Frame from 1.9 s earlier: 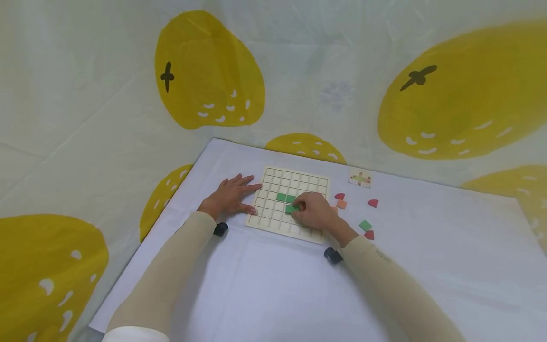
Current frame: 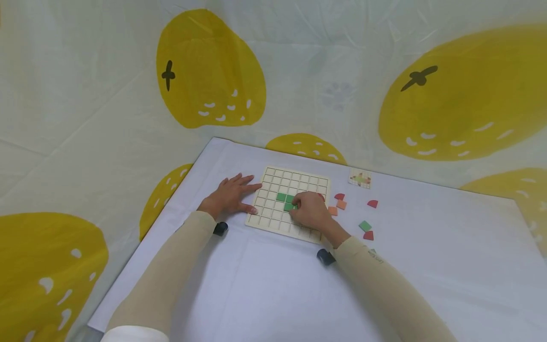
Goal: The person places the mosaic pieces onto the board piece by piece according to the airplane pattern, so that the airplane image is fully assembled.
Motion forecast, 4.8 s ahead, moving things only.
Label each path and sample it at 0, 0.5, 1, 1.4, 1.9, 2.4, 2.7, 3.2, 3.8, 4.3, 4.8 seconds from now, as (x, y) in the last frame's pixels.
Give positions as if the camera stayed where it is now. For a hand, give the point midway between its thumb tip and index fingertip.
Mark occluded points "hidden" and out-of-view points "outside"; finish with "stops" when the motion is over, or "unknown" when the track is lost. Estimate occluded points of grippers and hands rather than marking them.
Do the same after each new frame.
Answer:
green square tile: (373, 251) (373, 251) (373, 251) (373, 251) (373, 251) (373, 251) (373, 251) (373, 251) (372, 252) (366, 249) (356, 246)
right hand: (296, 209) (295, 209) (293, 208) (295, 208) (318, 215) (347, 230) (360, 240) (373, 253) (377, 254) (371, 251) (360, 248)

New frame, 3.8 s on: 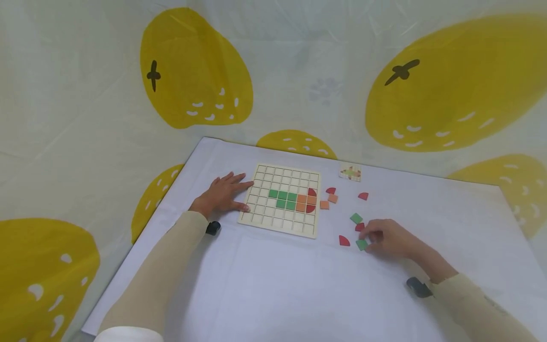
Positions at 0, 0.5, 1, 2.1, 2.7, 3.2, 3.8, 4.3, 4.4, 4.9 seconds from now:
green square tile: (362, 244) (356, 242) (346, 239) (319, 231) (305, 225) (296, 220) (284, 213) (276, 208) (275, 208) (272, 206)
right hand: (366, 246) (361, 243) (350, 241) (324, 232) (309, 226) (300, 221) (287, 214) (279, 210) stops

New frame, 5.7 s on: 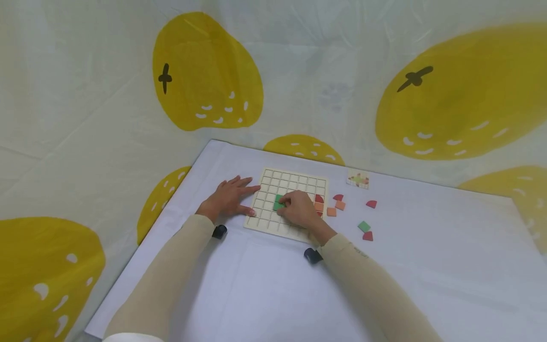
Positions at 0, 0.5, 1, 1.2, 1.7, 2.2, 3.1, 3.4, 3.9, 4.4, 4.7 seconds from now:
right hand: (282, 208) (281, 207) (281, 208) (281, 208) (283, 208) (290, 207) (347, 218) (365, 222) (370, 226) stops

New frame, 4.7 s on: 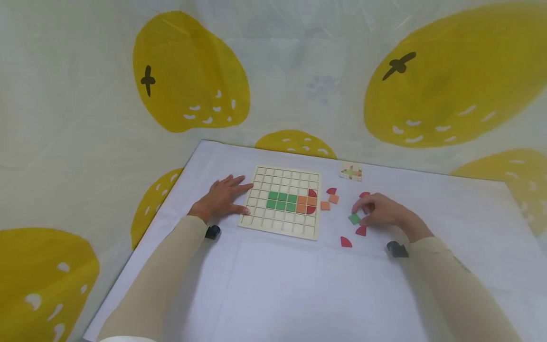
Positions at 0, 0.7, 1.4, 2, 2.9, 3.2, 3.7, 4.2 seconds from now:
green square tile: (354, 219) (352, 216) (333, 214) (315, 212) (288, 209) (284, 208) (278, 207) (271, 205)
right hand: (360, 219) (359, 216) (340, 214) (319, 213) (295, 211) (290, 210) (283, 209) (276, 207)

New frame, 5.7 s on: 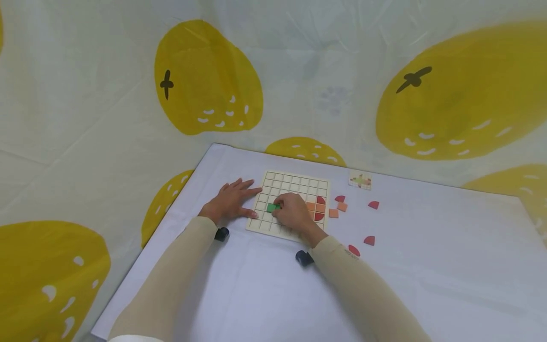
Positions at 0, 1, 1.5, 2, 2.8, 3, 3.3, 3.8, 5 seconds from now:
right hand: (277, 209) (276, 208) (276, 208) (276, 208) (277, 207) (281, 208) (294, 211) (319, 218) (372, 239)

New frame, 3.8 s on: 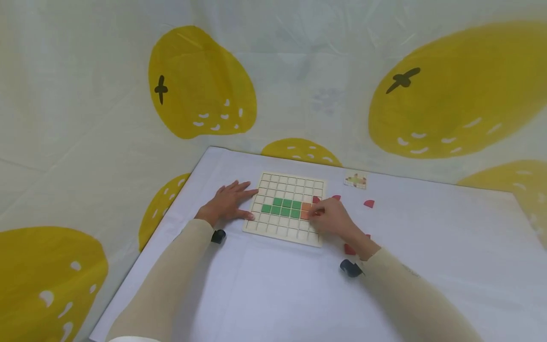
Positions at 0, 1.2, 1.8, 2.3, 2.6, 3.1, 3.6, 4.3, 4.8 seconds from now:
red quarter-circle tile: (368, 237) (368, 237) (368, 237) (364, 238) (360, 236) (344, 230) (326, 224) (302, 217) (287, 212)
right hand: (314, 218) (367, 238) (374, 243) (371, 242) (366, 238) (348, 232) (330, 226) (306, 219) (291, 215)

